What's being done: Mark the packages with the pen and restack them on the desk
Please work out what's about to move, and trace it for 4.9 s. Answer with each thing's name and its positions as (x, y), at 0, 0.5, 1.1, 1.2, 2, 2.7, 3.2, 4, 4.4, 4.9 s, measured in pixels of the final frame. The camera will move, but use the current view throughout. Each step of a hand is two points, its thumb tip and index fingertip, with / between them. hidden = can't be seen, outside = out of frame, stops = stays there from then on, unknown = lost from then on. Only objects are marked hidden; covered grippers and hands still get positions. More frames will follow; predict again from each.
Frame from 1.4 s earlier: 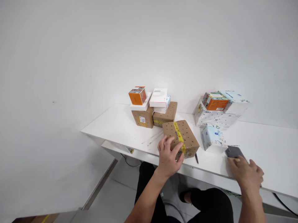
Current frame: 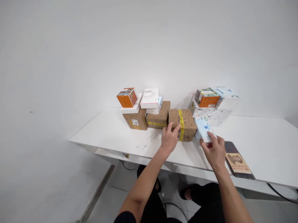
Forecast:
printed cardboard box with yellow tape: (182, 125) (180, 114) (182, 116) stops
white and blue tissue pack: (205, 131) (202, 117) (188, 102) stops
flat white box: (149, 98) (149, 98) (150, 98) (150, 98) (181, 149) (176, 147) (178, 146) (185, 143) (177, 146) (178, 147)
black pen: (208, 150) (208, 150) (208, 150) (208, 150) (208, 150) (208, 149) (207, 147) (214, 150) (216, 149) (225, 151)
left hand: (176, 133)/(180, 125) (175, 120)/(180, 112) (151, 109)/(153, 101) (152, 110)/(153, 102) (168, 154)/(162, 142) (160, 155)/(156, 142) (172, 154)/(164, 137) (173, 153)/(170, 144) (166, 154)/(162, 141) (167, 157)/(164, 151)
right hand: (203, 141)/(208, 133) (210, 126)/(211, 122) (193, 121)/(193, 121) (192, 126)/(193, 126) (198, 152)/(197, 146) (206, 150)/(211, 147) (208, 151)/(206, 150) (213, 151)/(212, 151) (215, 151)/(214, 151) (218, 148)/(218, 151)

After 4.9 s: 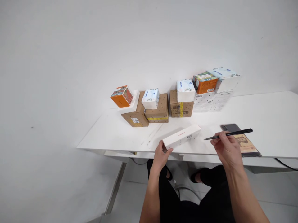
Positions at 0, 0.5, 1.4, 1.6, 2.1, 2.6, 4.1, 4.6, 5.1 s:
smartphone with picture case: (241, 141) (241, 141) (241, 141) (241, 141) (241, 141) (239, 139) (187, 157) (186, 155) (201, 152)
flat white box: (181, 137) (185, 138) (186, 137) (186, 137) (188, 136) (189, 136) hidden hidden (184, 135)
black pen: (229, 134) (191, 131) (183, 130) (185, 129) (211, 130) (204, 139) stops
left hand: (171, 148)/(168, 142) (176, 146)/(172, 139) (172, 141)/(174, 140) stops
right hand: (221, 133)/(221, 135) (185, 130)/(185, 135) (183, 131)/(184, 136) (185, 130)/(186, 135) (214, 131)/(215, 134) (221, 136)/(232, 133) (191, 147)/(175, 146) (190, 146)/(174, 144) (208, 143)/(192, 140)

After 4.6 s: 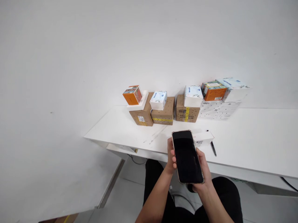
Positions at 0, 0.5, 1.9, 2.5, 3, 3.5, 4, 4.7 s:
smartphone with picture case: (188, 157) (203, 156) (234, 151) stops
flat white box: hidden (187, 139) (186, 102) (192, 88) stops
white and blue tissue pack: (158, 100) (158, 100) (158, 100) (157, 100) (158, 102) (153, 114) (146, 124) (152, 130)
long dotted cardboard box with yellow tape: (163, 113) (163, 113) (163, 113) (163, 113) (164, 117) (163, 124) (164, 138) (182, 141)
right hand: (192, 148)/(177, 145) (211, 148)/(195, 143) (194, 119)/(193, 114) (203, 121)/(204, 121) (195, 143)/(195, 143) (180, 137)/(181, 130) (164, 167)/(174, 149) (182, 171)/(183, 159)

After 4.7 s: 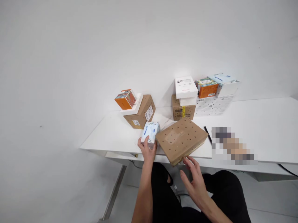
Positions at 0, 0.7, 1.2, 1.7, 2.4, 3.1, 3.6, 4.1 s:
black pen: (209, 136) (208, 137) (221, 143) (222, 145) (222, 149) (213, 153) (217, 151) hidden
long dotted cardboard box with yellow tape: (182, 141) (183, 140) (189, 140) (190, 133) (192, 136) (181, 136) (181, 137) (182, 135)
left hand: (154, 142)/(148, 137) (166, 146)/(160, 139) (170, 147)/(166, 137) (168, 149)/(166, 139) (169, 146)/(166, 140) (174, 158)/(171, 146) (183, 154)/(186, 145) (188, 151)/(189, 143)
right hand: (184, 171)/(183, 158) (208, 141)/(208, 139) (218, 138)/(214, 139) unknown

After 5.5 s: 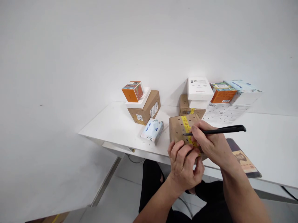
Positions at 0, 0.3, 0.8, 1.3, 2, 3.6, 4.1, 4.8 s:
smartphone with picture case: (242, 159) (242, 159) (242, 159) (242, 159) (240, 160) hidden hidden (278, 165)
black pen: (215, 131) (214, 131) (249, 137) hidden hidden hidden hidden hidden
right hand: (193, 127)/(198, 138) (193, 127)/(198, 137) (226, 119)/(217, 121) (207, 142)/(202, 135) (224, 151)/(233, 147) (213, 150)/(180, 148) (213, 147)/(180, 144) (290, 160)/(261, 139)

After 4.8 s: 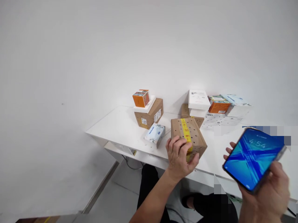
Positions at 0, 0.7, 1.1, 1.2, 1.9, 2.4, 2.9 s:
smartphone with picture case: (255, 159) (228, 162) stops
white and blue tissue pack: (155, 134) (155, 134) (155, 134) (155, 134) (155, 134) (153, 130) (166, 141)
long dotted cardboard box with yellow tape: (188, 139) (176, 139) (175, 137) (171, 136) (175, 123) (172, 115) (170, 115)
left hand: (196, 153)/(192, 145) (161, 142)/(162, 142) (161, 145)/(156, 137) (162, 150)/(154, 138) (166, 143)/(168, 136) (158, 143)/(152, 135) (167, 159)/(162, 143)
right hand: (267, 158)/(248, 143) (215, 152)/(219, 150) (195, 144)/(192, 139) (193, 141)/(190, 136) (178, 139)/(179, 129) (172, 125)/(167, 117) (193, 140)/(195, 135)

